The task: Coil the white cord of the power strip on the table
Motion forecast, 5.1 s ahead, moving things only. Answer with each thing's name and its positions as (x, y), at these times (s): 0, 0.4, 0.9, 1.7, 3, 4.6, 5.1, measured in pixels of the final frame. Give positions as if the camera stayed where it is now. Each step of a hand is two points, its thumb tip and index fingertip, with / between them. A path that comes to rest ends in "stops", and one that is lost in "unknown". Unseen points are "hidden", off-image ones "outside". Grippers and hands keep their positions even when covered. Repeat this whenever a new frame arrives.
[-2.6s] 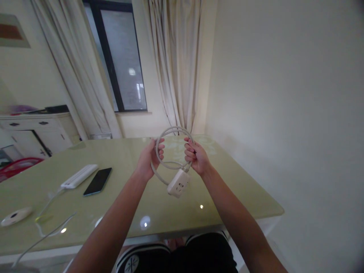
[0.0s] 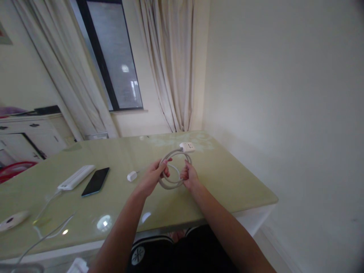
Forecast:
white power strip with cord: (176, 161) (176, 164) (165, 164) (170, 169) (160, 189) (174, 158) (174, 164)
left hand: (168, 161)/(171, 162) (160, 159)/(164, 169) (166, 142)/(163, 156) (165, 147)/(167, 150) (156, 156)/(164, 159) (164, 160)/(165, 157) (166, 152)/(169, 150)
right hand: (184, 157)/(189, 169) (179, 160)/(184, 163) (172, 162)/(183, 140) (181, 152)/(182, 157) (183, 138)/(185, 141) (200, 146)/(199, 153) (184, 169)/(179, 172)

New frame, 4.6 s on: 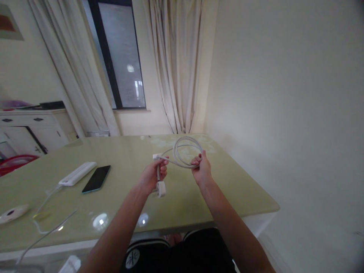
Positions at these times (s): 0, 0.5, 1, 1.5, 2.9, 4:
white power strip with cord: (176, 159) (176, 166) (172, 164) (166, 170) (205, 156) (205, 156)
left hand: (166, 161)/(167, 158) (168, 154)/(171, 152) (175, 148)/(170, 156) (175, 151)/(174, 151) (174, 174)/(174, 175) (175, 174)/(177, 172)
right hand: (203, 149)/(201, 156) (185, 171)/(180, 174) (174, 176)/(175, 176) (170, 164)/(172, 167) (159, 172)/(159, 174) (166, 169)/(164, 173)

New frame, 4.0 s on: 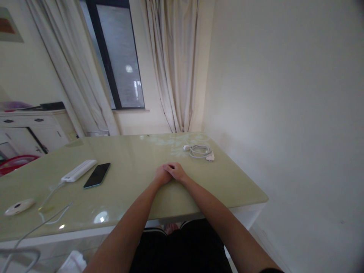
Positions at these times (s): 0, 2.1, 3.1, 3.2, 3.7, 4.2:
white power strip with cord: (201, 152) (201, 152) (201, 152) (201, 152) (201, 152) (191, 159)
right hand: (163, 165)/(162, 169) (163, 166)/(162, 169) (165, 164)/(164, 162) (170, 159)/(170, 154) (207, 152)/(211, 150) (193, 154)/(194, 155)

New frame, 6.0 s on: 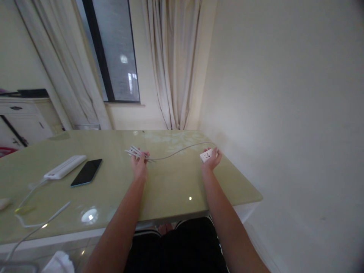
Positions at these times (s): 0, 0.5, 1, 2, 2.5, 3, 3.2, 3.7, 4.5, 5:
white power strip with cord: (176, 153) (172, 158) (173, 159) (172, 158) (177, 161) (177, 164) (177, 164) (178, 167) (160, 169) (159, 177)
left hand: (144, 150)/(140, 150) (116, 155)/(124, 163) (122, 152)/(133, 158) (124, 153)/(131, 155) (132, 153)/(134, 150) (129, 153)/(131, 151) (135, 153)/(134, 150) (147, 157)/(150, 151) (124, 113)/(124, 115) (100, 90)/(109, 92)
right hand: (216, 148)/(216, 149) (231, 155)/(237, 158) (220, 152)/(229, 153) (212, 152)/(217, 149) (165, 168)/(163, 160) (182, 167)/(177, 166) (184, 165)/(180, 165) (184, 167)/(178, 165) (200, 154)/(204, 154) (219, 171)/(218, 161)

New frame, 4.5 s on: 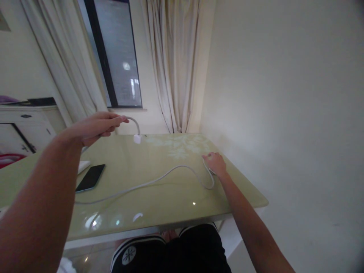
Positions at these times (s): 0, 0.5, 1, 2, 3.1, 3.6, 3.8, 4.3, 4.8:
white power strip with cord: (162, 174) (161, 182) (179, 150) (185, 156) (173, 155) (175, 155) stops
left hand: (125, 119)/(126, 122) (103, 98)/(111, 99) (102, 67)/(107, 62) (178, 155)/(180, 151) (176, 163)/(176, 175) (171, 167)/(173, 165) (165, 163)/(164, 160) (170, 166)/(169, 154) (177, 170)/(170, 152)
right hand: (202, 157)/(206, 158) (223, 175)/(221, 164) unknown

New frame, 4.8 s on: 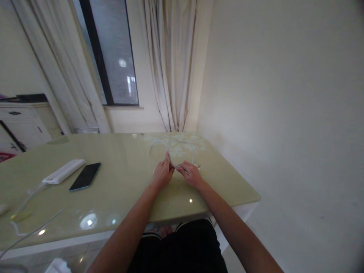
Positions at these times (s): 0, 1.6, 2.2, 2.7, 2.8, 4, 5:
white power strip with cord: (173, 154) (171, 133) (168, 166) (176, 175) (177, 173) (172, 158) (172, 156)
left hand: (174, 168)/(167, 151) (124, 119)/(125, 119) (159, 159)/(163, 159) (170, 163)/(174, 167) (170, 162)/(169, 169) (171, 167)/(171, 168) (172, 168)/(176, 165)
right hand: (177, 170)/(176, 170) (236, 95)/(228, 105) (178, 152)/(178, 155) (171, 160)/(172, 163) (169, 162)/(168, 163) (172, 162)/(176, 161) (178, 162)/(177, 157)

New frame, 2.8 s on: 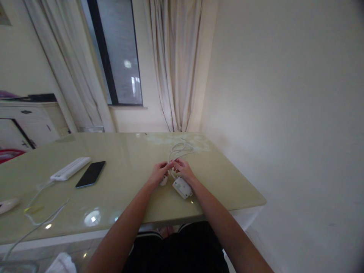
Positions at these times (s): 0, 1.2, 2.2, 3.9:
white power strip with cord: (180, 173) (175, 158) (175, 156) (209, 146)
left hand: (173, 162)/(172, 168) (174, 167)/(174, 167) (175, 167)/(179, 165) (122, 187)/(123, 186)
right hand: (172, 162)/(171, 163) (175, 162)/(179, 161) (181, 162)/(180, 157) (227, 128)/(224, 131)

